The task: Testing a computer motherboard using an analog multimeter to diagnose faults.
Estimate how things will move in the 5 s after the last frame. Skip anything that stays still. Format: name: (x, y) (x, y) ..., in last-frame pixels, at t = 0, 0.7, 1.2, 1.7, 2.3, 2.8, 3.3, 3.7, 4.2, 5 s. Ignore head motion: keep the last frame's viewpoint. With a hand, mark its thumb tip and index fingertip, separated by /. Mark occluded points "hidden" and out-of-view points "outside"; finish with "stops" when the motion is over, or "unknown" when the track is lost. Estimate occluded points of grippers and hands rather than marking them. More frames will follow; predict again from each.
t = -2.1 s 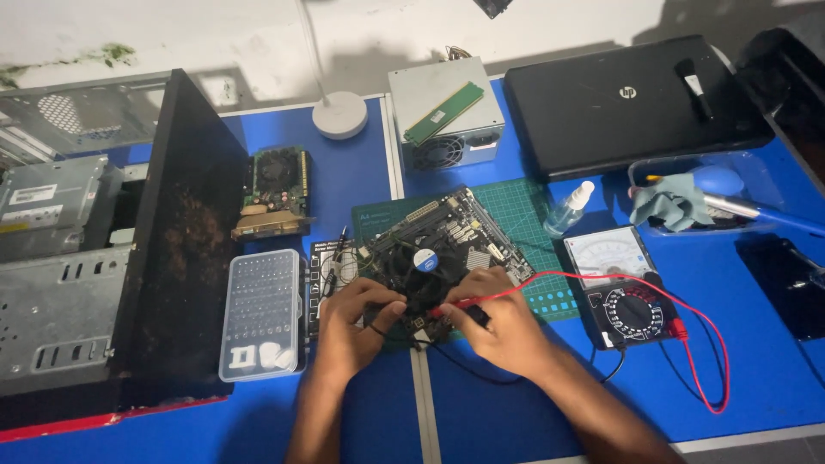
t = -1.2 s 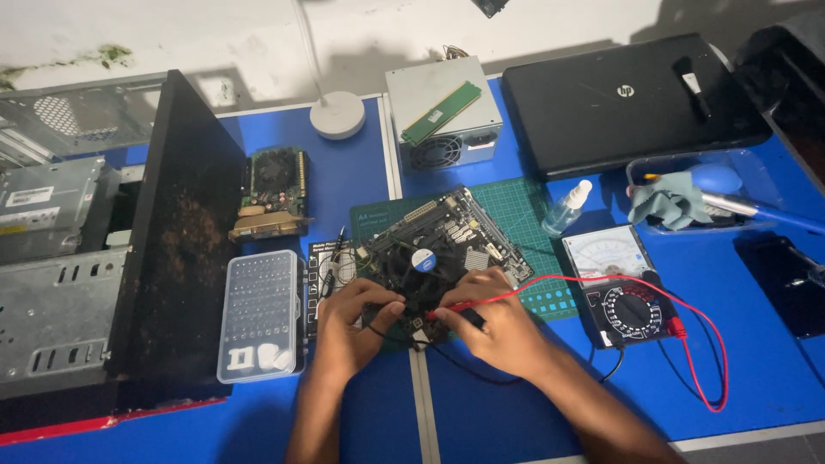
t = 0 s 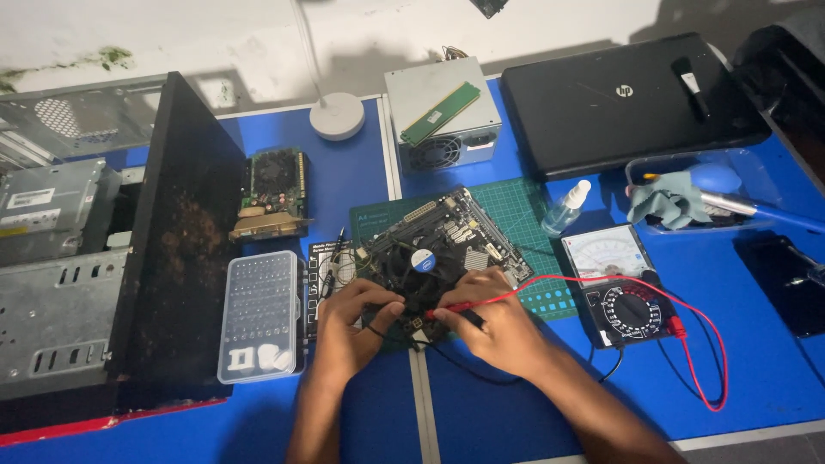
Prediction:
black multimeter probe: (375, 318) (375, 318) (375, 318) (376, 317) (375, 318) (376, 319) (378, 322) (386, 324) (396, 325) (398, 325)
left hand: (404, 297)/(401, 297) (404, 296)/(402, 298) (404, 298)/(402, 299) (405, 296)/(402, 296) (406, 297)/(403, 300) (405, 297)/(406, 300) (404, 297)/(405, 302) (414, 302)/(415, 310) (419, 311)/(416, 313) (423, 314)/(419, 314)

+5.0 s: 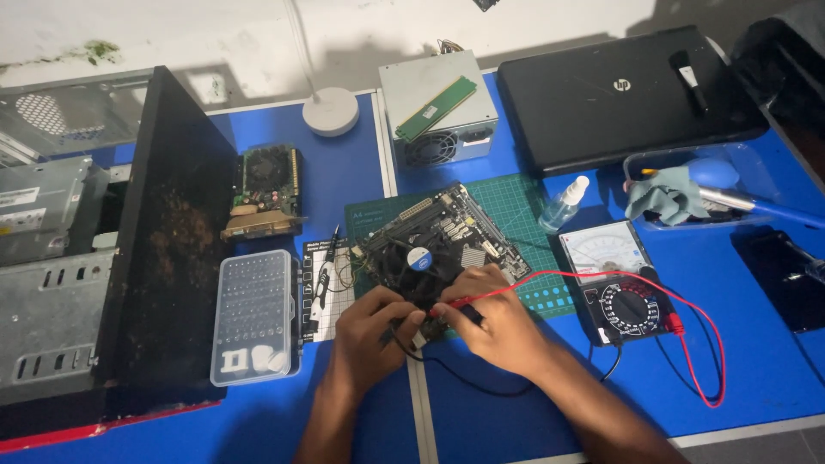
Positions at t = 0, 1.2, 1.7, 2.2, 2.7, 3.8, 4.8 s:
red multimeter probe: (454, 304) (455, 308) (456, 309) (455, 310) (455, 310) (455, 320) (450, 337)
right hand: (435, 308)/(444, 314) (435, 309)/(444, 320) (435, 310)/(444, 321) (436, 308)/(445, 322) (434, 309)/(445, 322) (430, 319)/(440, 325) (431, 333)/(436, 337)

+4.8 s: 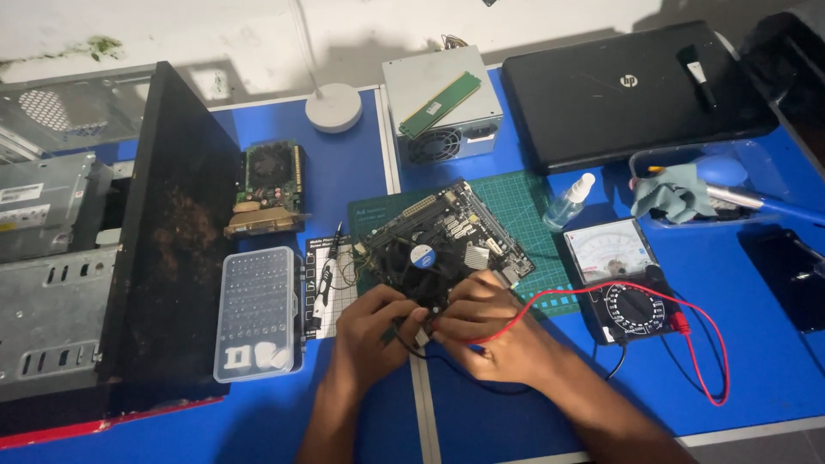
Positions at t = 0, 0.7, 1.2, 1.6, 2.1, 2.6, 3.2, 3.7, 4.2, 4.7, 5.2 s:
red multimeter probe: (454, 335) (456, 334) (456, 306) (457, 307) (457, 307) (457, 307) (458, 312) (458, 313) (458, 327) (455, 335) (457, 335)
right hand: (434, 331)/(439, 335) (436, 328)/(443, 333) (442, 301)/(452, 311) (438, 304)/(448, 315) (438, 305)/(445, 312) (437, 306)/(447, 312) (437, 310)/(444, 321) (435, 311)/(448, 322) (436, 323)/(444, 330) (441, 321)/(449, 328) (442, 317)/(462, 333)

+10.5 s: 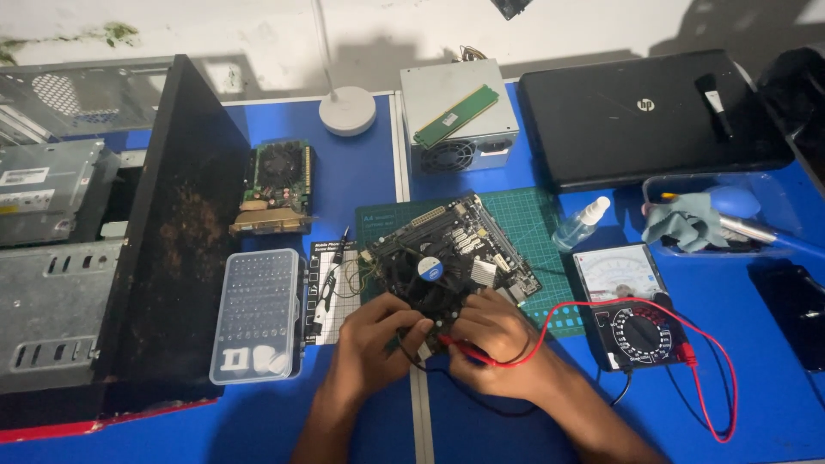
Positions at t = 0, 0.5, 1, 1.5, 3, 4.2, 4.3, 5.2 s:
red multimeter probe: (464, 348) (459, 342) (459, 348) (457, 351) (468, 338) (436, 341) (439, 338) (503, 350)
black multimeter probe: (402, 335) (399, 335) (407, 339) (410, 340) (366, 331) (354, 334) (357, 334) (380, 361)
left hand: (427, 321)/(422, 322) (424, 321)/(420, 322) (430, 325)/(426, 323) (433, 326)/(428, 324) (389, 306)/(386, 314) (379, 312)/(377, 319) (382, 312)/(376, 320) (407, 345)/(403, 352)
right hand: (453, 339)/(468, 348) (449, 327)/(448, 336) (441, 333)/(462, 347) (439, 334)/(463, 350) (459, 328)/(452, 328) (437, 359)/(436, 361) (431, 362)/(449, 357) (480, 363)/(484, 348)

